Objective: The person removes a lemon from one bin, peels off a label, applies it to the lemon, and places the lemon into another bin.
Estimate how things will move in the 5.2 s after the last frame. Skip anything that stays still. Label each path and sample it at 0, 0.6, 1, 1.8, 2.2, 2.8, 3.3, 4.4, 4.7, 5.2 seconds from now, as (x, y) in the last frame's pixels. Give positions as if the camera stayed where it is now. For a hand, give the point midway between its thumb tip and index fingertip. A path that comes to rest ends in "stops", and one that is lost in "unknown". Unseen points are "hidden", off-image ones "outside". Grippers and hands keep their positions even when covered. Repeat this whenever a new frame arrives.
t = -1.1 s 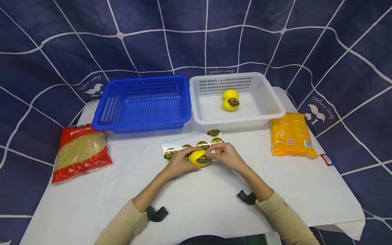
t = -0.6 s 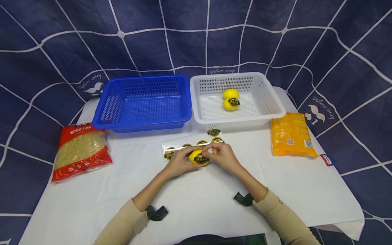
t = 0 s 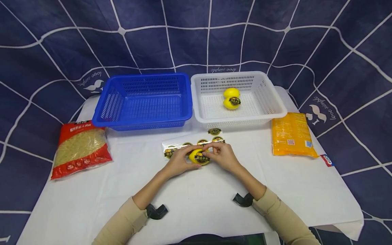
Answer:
left hand: (200, 158) (199, 158) (199, 157) (198, 152) (197, 152) (194, 151) stops

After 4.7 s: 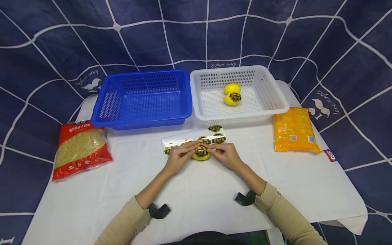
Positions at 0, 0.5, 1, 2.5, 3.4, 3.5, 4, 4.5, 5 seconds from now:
yellow lemon: (201, 152) (201, 153) (200, 153) (197, 155) (198, 156) (198, 156) (211, 97) (222, 81) (219, 85)
black and gold label sticker: (201, 151) (201, 152) (200, 152) (199, 154) (199, 155) (200, 156) (211, 96) (224, 78) (221, 83)
left hand: (194, 150) (194, 150) (193, 149) (197, 155) (195, 158) (195, 158) (207, 98) (221, 77) (219, 82)
right hand: (206, 150) (205, 150) (205, 150) (204, 152) (256, 111) stops

